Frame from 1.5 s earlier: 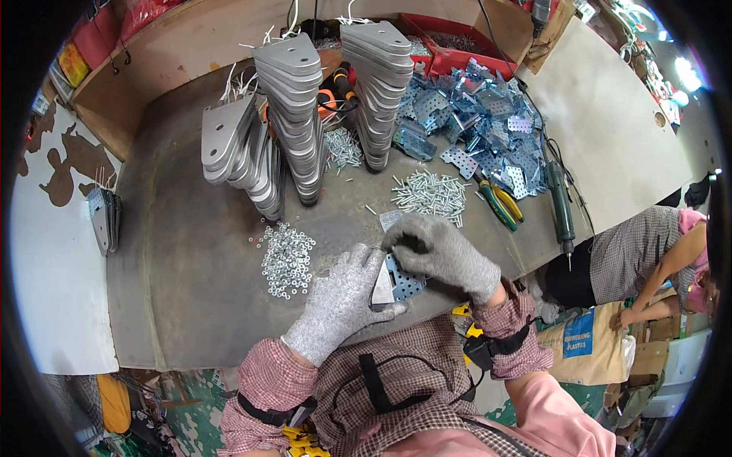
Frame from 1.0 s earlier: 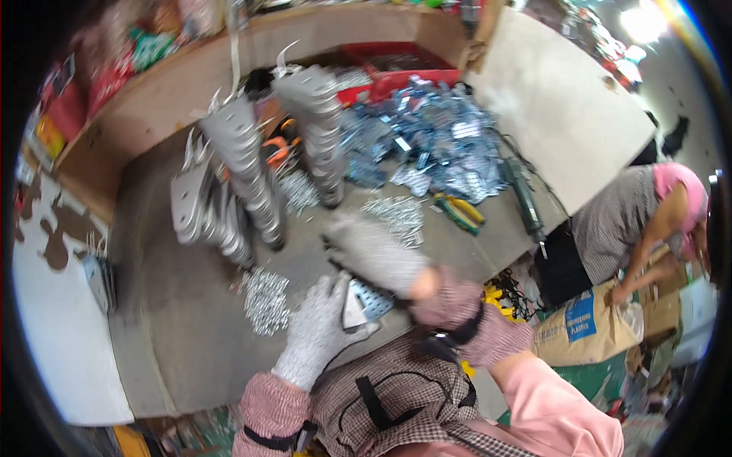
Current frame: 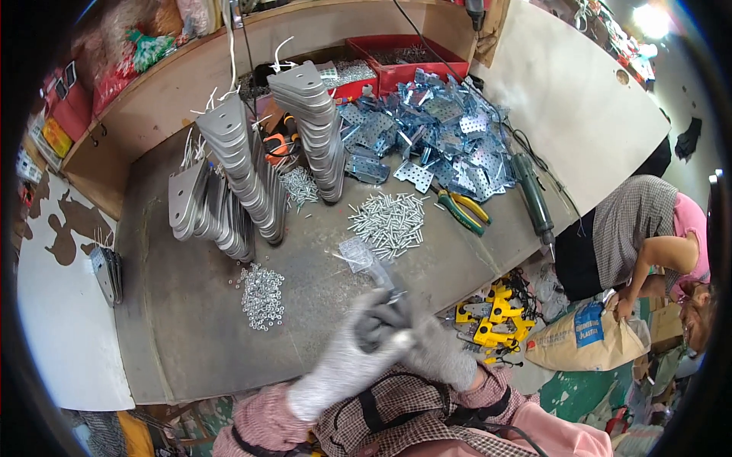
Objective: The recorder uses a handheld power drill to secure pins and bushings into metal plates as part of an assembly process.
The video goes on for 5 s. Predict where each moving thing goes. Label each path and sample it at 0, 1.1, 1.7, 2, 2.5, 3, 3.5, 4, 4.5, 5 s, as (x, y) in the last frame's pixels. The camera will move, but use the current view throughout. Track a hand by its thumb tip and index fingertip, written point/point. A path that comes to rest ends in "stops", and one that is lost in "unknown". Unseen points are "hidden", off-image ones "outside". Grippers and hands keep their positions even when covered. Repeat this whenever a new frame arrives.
grey triangular metal plate with white wires: (398, 306) (374, 330) (372, 327) (370, 318) (348, 318) (354, 312) (357, 314) stops
dark green power drill: (534, 200) (534, 200) (534, 200) (534, 200) (522, 185) (462, 231) (436, 240) stops
blue perforated metal bracket: (390, 288) hidden hidden hidden (341, 294) (347, 287) stops
blue perforated metal bracket: hidden (349, 304) (349, 302) (350, 289) (332, 295) (339, 290) stops
left hand: (407, 323)/(389, 291) (342, 312)/(349, 280) (338, 312)/(342, 280) (338, 299)/(336, 262) (371, 347)/(329, 304) (377, 346)/(336, 299) (381, 347)/(342, 302) (296, 294)/(284, 273) (300, 296)/(295, 285) (351, 319)/(338, 310)
right hand: (388, 331)/(396, 289) (382, 330)/(362, 294) (384, 329)/(358, 292) (376, 324)/(359, 292) (502, 198)/(518, 173) (502, 210)/(467, 187) (472, 215)/(453, 206) (468, 218)/(450, 203) stops

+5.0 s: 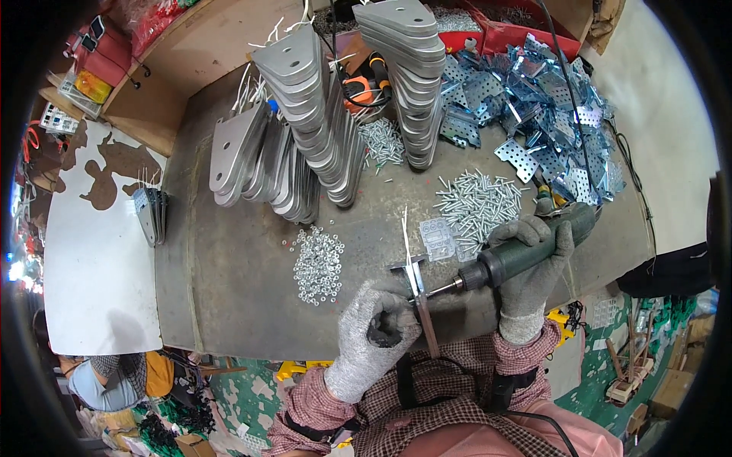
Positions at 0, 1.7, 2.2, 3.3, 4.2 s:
grey triangular metal plate with white wires: (422, 311) (417, 312) (416, 310) (404, 283) (399, 279)
dark green power drill: (526, 248) (529, 249) (525, 248) (509, 244) (507, 243)
blue perforated metal bracket: (417, 275) (410, 279) (402, 279) (420, 305) (416, 307)
blue perforated metal bracket: (408, 279) (399, 282) (393, 284) (410, 308) (407, 309)
left hand: (413, 313)/(402, 302) (410, 317)/(393, 304) (413, 318)/(394, 308) (429, 325)/(405, 274) (395, 306)/(386, 298)
right hand: (567, 226)/(549, 204) (550, 219)/(534, 210) (539, 218)/(521, 204) (543, 213)/(524, 202) (543, 213)/(524, 202)

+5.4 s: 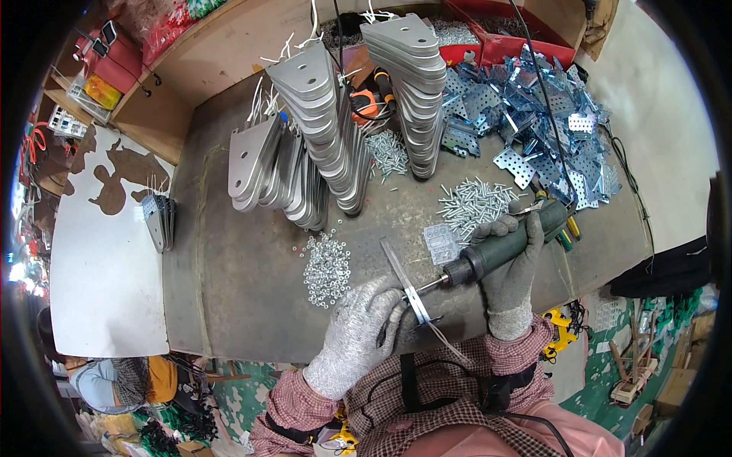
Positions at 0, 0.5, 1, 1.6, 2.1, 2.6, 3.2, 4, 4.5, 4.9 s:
grey triangular metal plate with white wires: (405, 282) (405, 282) (406, 285) (395, 288) (424, 304) (377, 309) (158, 218) (148, 225) stops
grey triangular metal plate with white wires: (247, 158) (247, 158) (247, 158) (247, 158) (247, 158) (247, 158) (247, 158) (234, 132) (423, 293) (428, 294)
dark green power drill: (503, 246) (504, 245) (508, 246) (496, 245) (587, 222) (623, 195) (624, 216) stops
blue perforated metal bracket: (422, 307) (422, 307) (422, 308) (408, 311) (442, 316) (238, 248) (148, 204) hidden hidden hidden
blue perforated metal bracket: (515, 167) (515, 167) (515, 167) (515, 167) (515, 167) (515, 167) hidden hidden (519, 270) (455, 308)
left hand: (403, 305)/(397, 295) (390, 305)/(400, 293) (406, 303)/(401, 293) (390, 313)/(401, 294) (406, 302)/(422, 283) (372, 331)/(361, 287) (176, 229)/(154, 226) (252, 133)/(208, 105) (440, 323)/(434, 253) (438, 330)/(434, 252)
right hand: (535, 216)/(517, 206) (532, 216)/(516, 212) (541, 219)/(522, 214) (531, 222)/(504, 232) (580, 230)/(553, 193) (613, 202)/(617, 183) (531, 175)/(537, 145) (539, 177)/(543, 166) (535, 274)/(536, 256) (482, 328)/(470, 318)

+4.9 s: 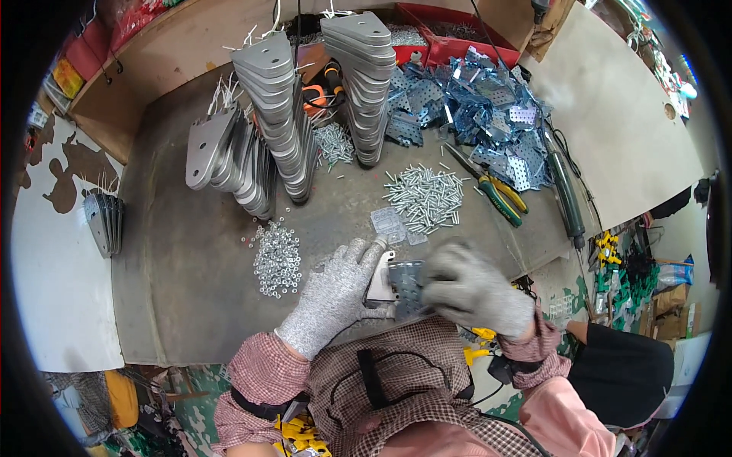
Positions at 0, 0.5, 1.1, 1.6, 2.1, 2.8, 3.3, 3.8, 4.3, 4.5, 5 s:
grey triangular metal plate with white wires: (379, 280) (379, 279) (379, 278) (387, 276) (384, 276) (384, 278) (451, 292) (460, 272) (456, 267) (453, 259) (440, 268)
blue perforated metal bracket: (407, 288) (406, 270) (406, 268) (406, 272) (409, 263) (406, 253) (446, 269) (456, 249) (453, 245) (448, 237) (460, 235)
blue perforated metal bracket: hidden hidden hidden hidden hidden hidden hidden hidden (384, 191) (425, 123) hidden
left hand: (393, 313)/(381, 236) (399, 310)/(385, 241) (402, 306)/(378, 240) (409, 304)/(383, 238) (404, 302)/(395, 232) (404, 297)/(396, 232) (451, 307)/(439, 276) (422, 135)/(423, 122) (388, 211)/(388, 186) (404, 108)/(408, 84) outside
right hand: (438, 305)/(424, 294) (451, 158)/(449, 148) (414, 175)/(408, 161) (401, 261)/(395, 246) (476, 182)/(472, 175) (413, 295)/(408, 286) (424, 320)/(440, 269) (451, 286)/(464, 246) (449, 281)/(469, 242) (446, 273)/(462, 236) (425, 279)/(432, 255)

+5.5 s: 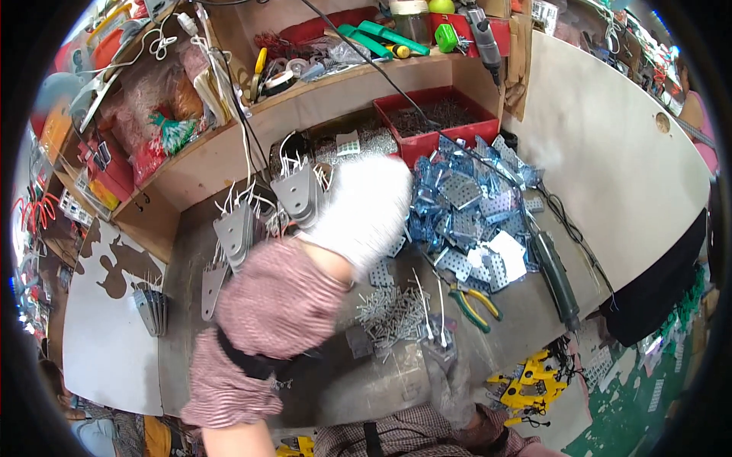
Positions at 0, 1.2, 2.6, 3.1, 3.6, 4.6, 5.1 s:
grey triangular metal plate with white wires: (444, 363) (361, 402) (339, 408) (326, 394) (333, 391) stops
dark green power drill: (555, 278) (555, 278) (555, 278) (553, 258) (413, 346) stops
blue perforated metal bracket: (444, 340) (346, 361) hidden (328, 373) stops
blue perforated metal bracket: hidden (326, 396) (328, 378) stops
left hand: (380, 181)/(384, 165) (326, 388)/(316, 375) (324, 378)/(318, 365) (347, 407)/(325, 372) (363, 420)/(334, 380) (298, 426)/(239, 381) (293, 363)/(286, 350)
right hand: (427, 366)/(446, 334) (369, 391)/(370, 361) (350, 399)/(352, 371) (558, 280)/(575, 254) (465, 326)/(438, 300) (455, 319)/(437, 304) (448, 319)/(436, 311)

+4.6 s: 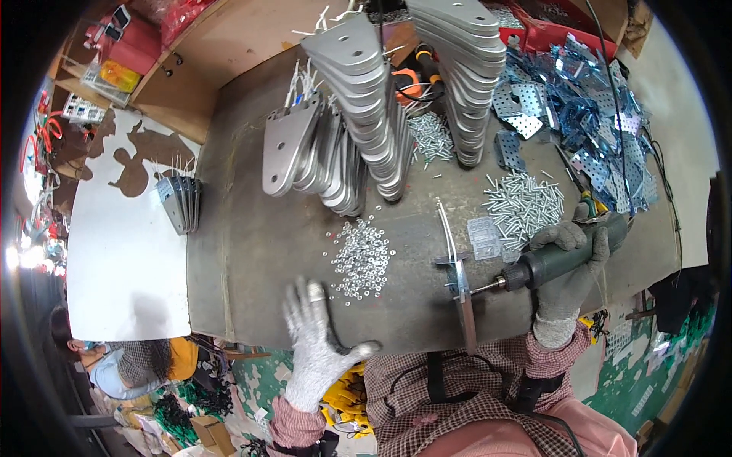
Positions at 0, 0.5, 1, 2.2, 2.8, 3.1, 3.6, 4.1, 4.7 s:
grey triangular metal plate with white wires: (465, 308) (465, 308) (465, 308) (463, 310) (461, 317) (456, 311) (471, 324) (445, 285) (445, 285)
dark green power drill: (560, 254) (563, 256) (566, 257) (564, 253) (558, 259) (582, 258) (573, 261) (555, 258) (551, 256)
blue perforated metal bracket: (464, 274) (464, 274) (464, 274) (457, 278) (455, 280) (446, 275) (479, 316) (463, 313) (463, 313)
blue perforated metal bracket: (453, 276) (453, 276) (453, 276) (449, 280) (446, 283) (437, 279) (445, 297) (454, 315) (454, 315)
left hand: (374, 342)/(303, 281) (388, 256)/(383, 236) (422, 292)/(419, 285) (449, 314)/(450, 294) (454, 311)/(445, 300) (443, 311)/(428, 294) (453, 341)/(458, 331) (378, 299)/(371, 291) (436, 317)/(432, 308)
right hand: (602, 231)/(586, 207) (599, 229)/(586, 215) (595, 228)/(579, 212) (592, 225)/(578, 223) (590, 229)/(576, 229) (582, 227)/(565, 210) (605, 230)/(587, 213) (585, 220)/(562, 201) (581, 218)/(563, 206)

